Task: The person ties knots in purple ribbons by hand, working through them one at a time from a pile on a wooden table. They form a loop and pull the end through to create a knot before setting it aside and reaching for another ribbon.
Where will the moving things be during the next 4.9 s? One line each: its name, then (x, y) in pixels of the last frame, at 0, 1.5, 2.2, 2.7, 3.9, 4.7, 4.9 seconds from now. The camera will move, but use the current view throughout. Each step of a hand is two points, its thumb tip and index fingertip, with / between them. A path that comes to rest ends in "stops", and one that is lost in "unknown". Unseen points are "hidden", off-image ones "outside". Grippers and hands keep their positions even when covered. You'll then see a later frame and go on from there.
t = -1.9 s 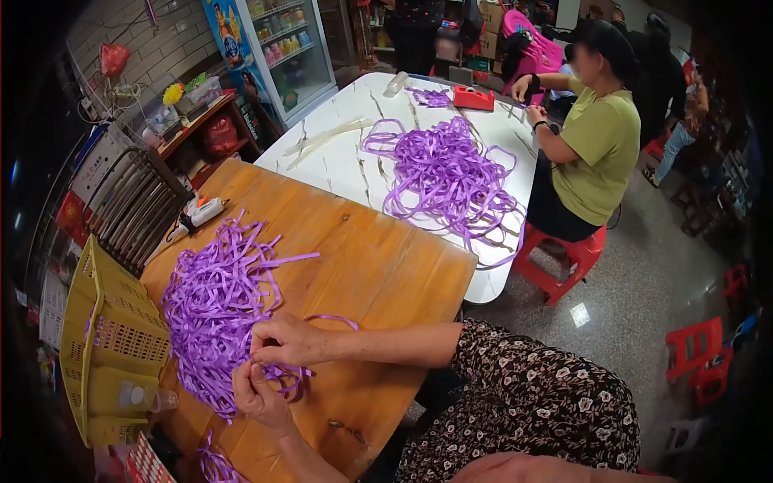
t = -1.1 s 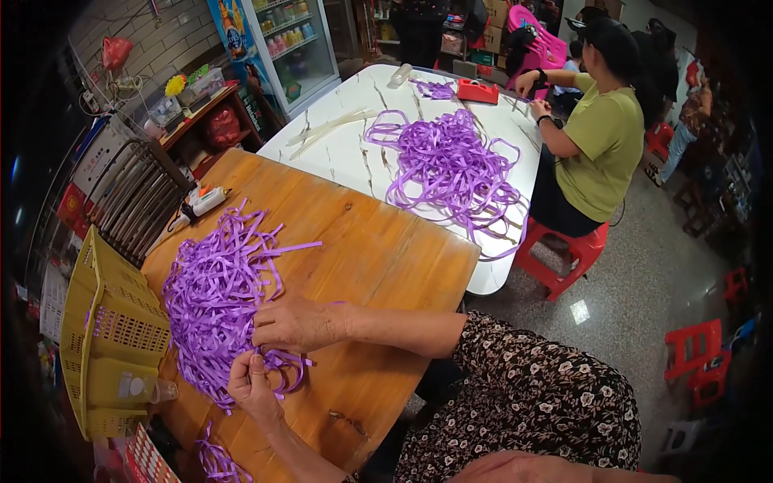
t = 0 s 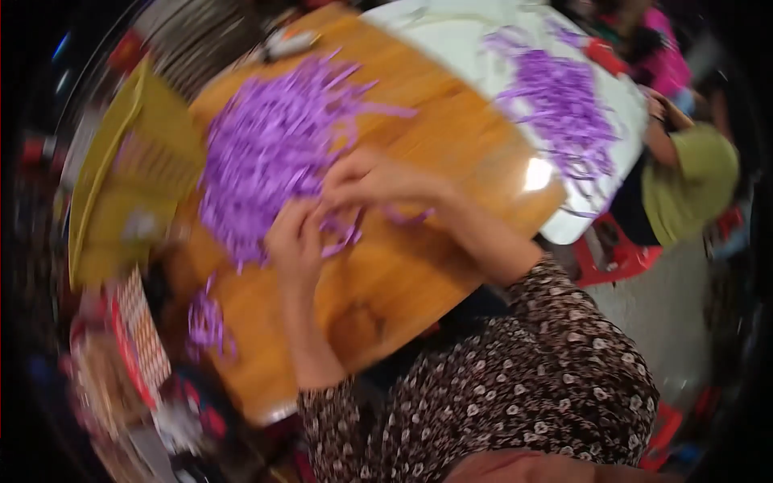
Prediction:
purple ribbon with loose ends: (336, 225) (311, 214) (306, 212) (306, 212) (310, 225) (313, 225) (307, 221)
left hand: (312, 210)/(316, 208) (303, 216)/(300, 206) (290, 215)/(285, 200) (291, 214)/(287, 203) (306, 219)/(304, 221) (290, 211)/(295, 212) (287, 212)/(290, 212)
right hand: (329, 200)/(334, 206) (321, 202)/(310, 194) (319, 201)/(310, 191) (322, 204)/(311, 193) (320, 216)/(312, 209) (319, 211)/(300, 188) (320, 205)/(296, 184)

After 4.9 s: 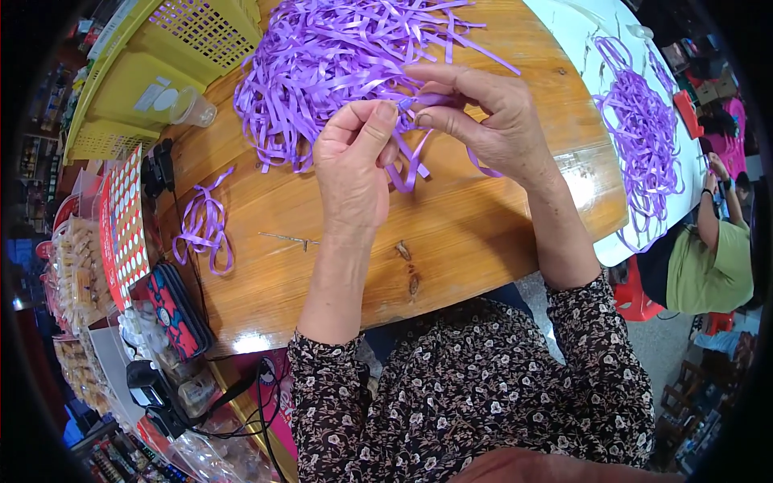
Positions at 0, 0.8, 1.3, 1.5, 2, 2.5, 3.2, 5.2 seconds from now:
purple ribbon with loose ends: (406, 126) (417, 147) (416, 147) (412, 147) (415, 145) (405, 149) (396, 149) (412, 125)
left hand: (386, 105)/(388, 107) (385, 129)/(384, 124) (377, 121)/(374, 115) (372, 121)/(369, 113) (377, 126)/(371, 115) (367, 120)/(369, 113) (363, 115)/(363, 119) (388, 112)/(389, 108)
right hand: (429, 114)/(413, 78) (421, 121)/(425, 110) (421, 125)/(422, 104) (415, 129)/(416, 109) (421, 126)/(429, 110) (415, 126)/(437, 121) (397, 129)/(402, 122) (427, 113)/(418, 80)

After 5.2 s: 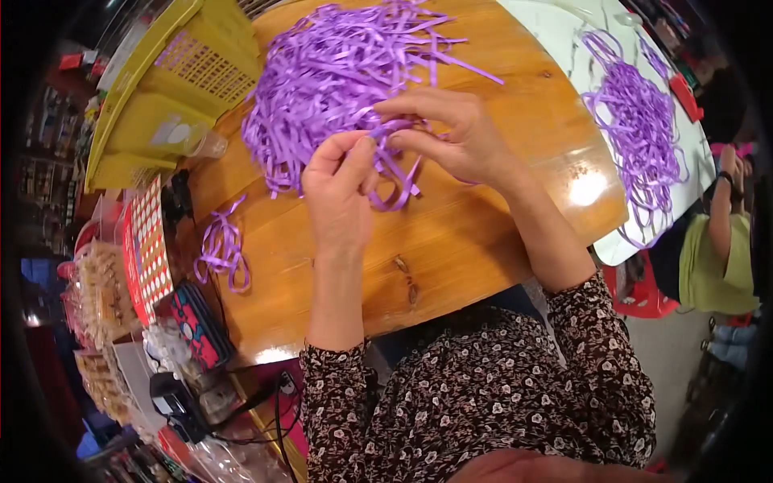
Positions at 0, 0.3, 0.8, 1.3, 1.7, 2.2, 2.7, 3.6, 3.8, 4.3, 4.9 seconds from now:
purple ribbon with loose ends: (386, 151) (378, 143) (380, 144) (379, 145) (389, 172) (387, 176) (386, 173) (377, 173) (380, 175) (400, 148) (376, 143)
left hand: (363, 142)/(365, 138) (365, 146)/(363, 139) (363, 142)/(367, 138) (366, 145)/(364, 136) (363, 153)/(363, 150) (350, 156)/(347, 157) (347, 142)/(346, 152) (335, 139)/(340, 149) (339, 138)/(345, 150) (366, 135)/(369, 136) (367, 142)/(363, 134)
right hand: (398, 139)/(386, 110) (392, 139)/(377, 110) (397, 133)/(381, 119) (393, 135)/(379, 122) (388, 153)/(391, 141) (380, 156)/(386, 149) (369, 151)/(376, 138) (363, 150)/(358, 131) (367, 150)/(363, 130) (404, 127)/(389, 101) (391, 132)/(378, 117)

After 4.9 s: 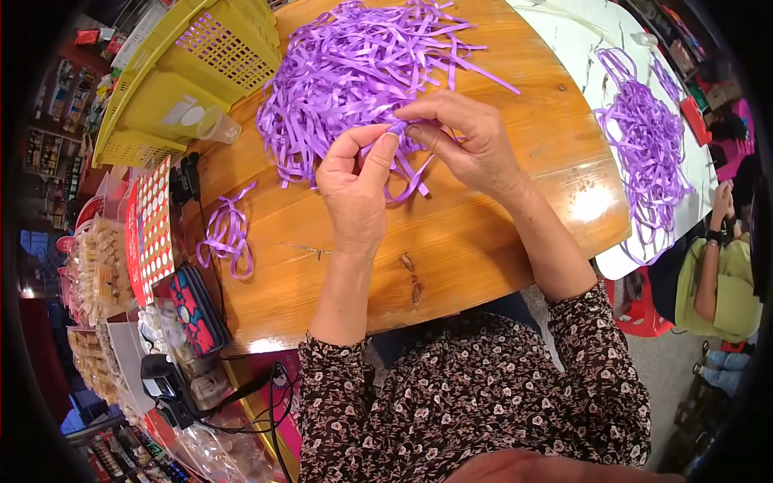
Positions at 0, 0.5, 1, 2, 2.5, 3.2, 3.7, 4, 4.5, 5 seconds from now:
purple ribbon with loose ends: (400, 138) (404, 139) (395, 141) (401, 165) (396, 165) stops
left hand: (390, 136)/(387, 128) (396, 139)/(391, 128) (388, 142)/(387, 136) (369, 136)/(369, 140) (357, 135)/(356, 135) (356, 136)/(356, 136) (363, 140)/(360, 140) (366, 139)/(361, 141) (376, 134)/(379, 143) (362, 135)/(358, 153)
right hand: (415, 129)/(404, 113) (420, 134)/(408, 115) (409, 137)/(401, 120) (395, 143)/(394, 122) (398, 143)/(399, 132) (399, 145)/(396, 132) (399, 147)/(405, 138) (396, 149)/(406, 140) (389, 146)/(390, 128) (382, 141)/(383, 128)

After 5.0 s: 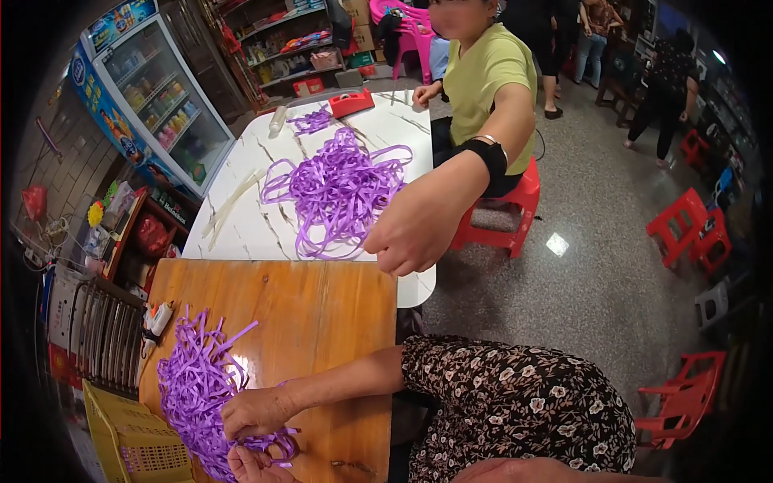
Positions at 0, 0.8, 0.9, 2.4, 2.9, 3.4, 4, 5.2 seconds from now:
purple ribbon with loose ends: (268, 442) (264, 437) (271, 439) (266, 422) (267, 423) (266, 427) (267, 425) (249, 425)
knotted purple ribbon loop: hidden hidden hidden (323, 329) (317, 329) (294, 351) (294, 351) (273, 413)
left hand: (239, 445)/(250, 453) (235, 449)/(240, 455) (236, 449)/(239, 453) (231, 454)/(232, 446) (232, 451)/(233, 446) (232, 452)/(232, 447) (232, 452)/(234, 446) (244, 430)/(249, 426)
right hand: (245, 441)/(237, 438) (262, 431)/(247, 421) (276, 427)/(263, 419) (307, 302)/(302, 300) (289, 310)/(289, 310) (248, 324)/(251, 335) (249, 324)/(250, 333) (236, 406)/(229, 407)

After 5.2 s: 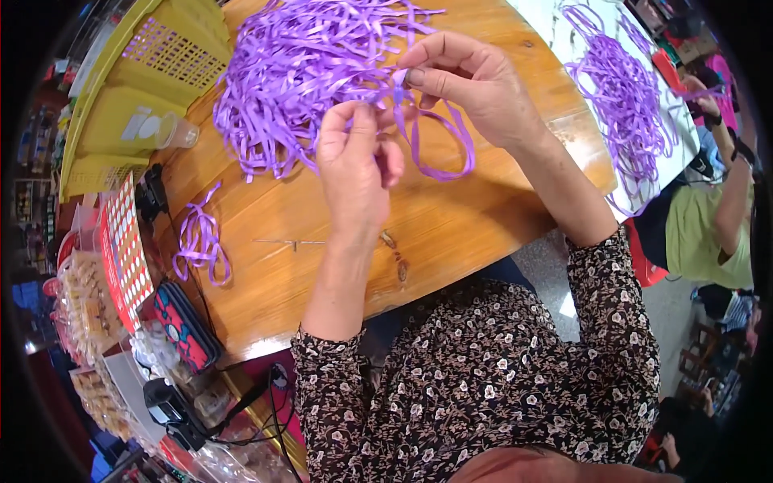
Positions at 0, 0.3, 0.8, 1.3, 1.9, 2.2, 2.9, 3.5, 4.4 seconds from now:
purple ribbon with loose ends: (377, 106) (375, 138) (373, 140) (367, 140) (394, 129) (402, 138) (370, 136) (391, 119) (398, 120)
knotted purple ribbon loop: (432, 130) (385, 114) (404, 93) (402, 94) (446, 123) (117, 249) hidden hidden hidden
left hand: (364, 104)/(371, 107) (279, 106)/(287, 108) (280, 108)/(290, 109) (282, 105)/(289, 105) (339, 73)/(344, 77) (359, 81)/(366, 85) (325, 90)/(324, 85) (361, 104)/(364, 99) (379, 114)/(376, 108)
right hand: (418, 74)/(402, 65) (438, 56)/(417, 52) (495, 36)/(473, 30) (488, 44)/(468, 41) (405, 74)/(395, 67) (107, 227)/(119, 216) (249, 65)/(233, 64) (407, 86)/(384, 65) (402, 103)/(393, 92)

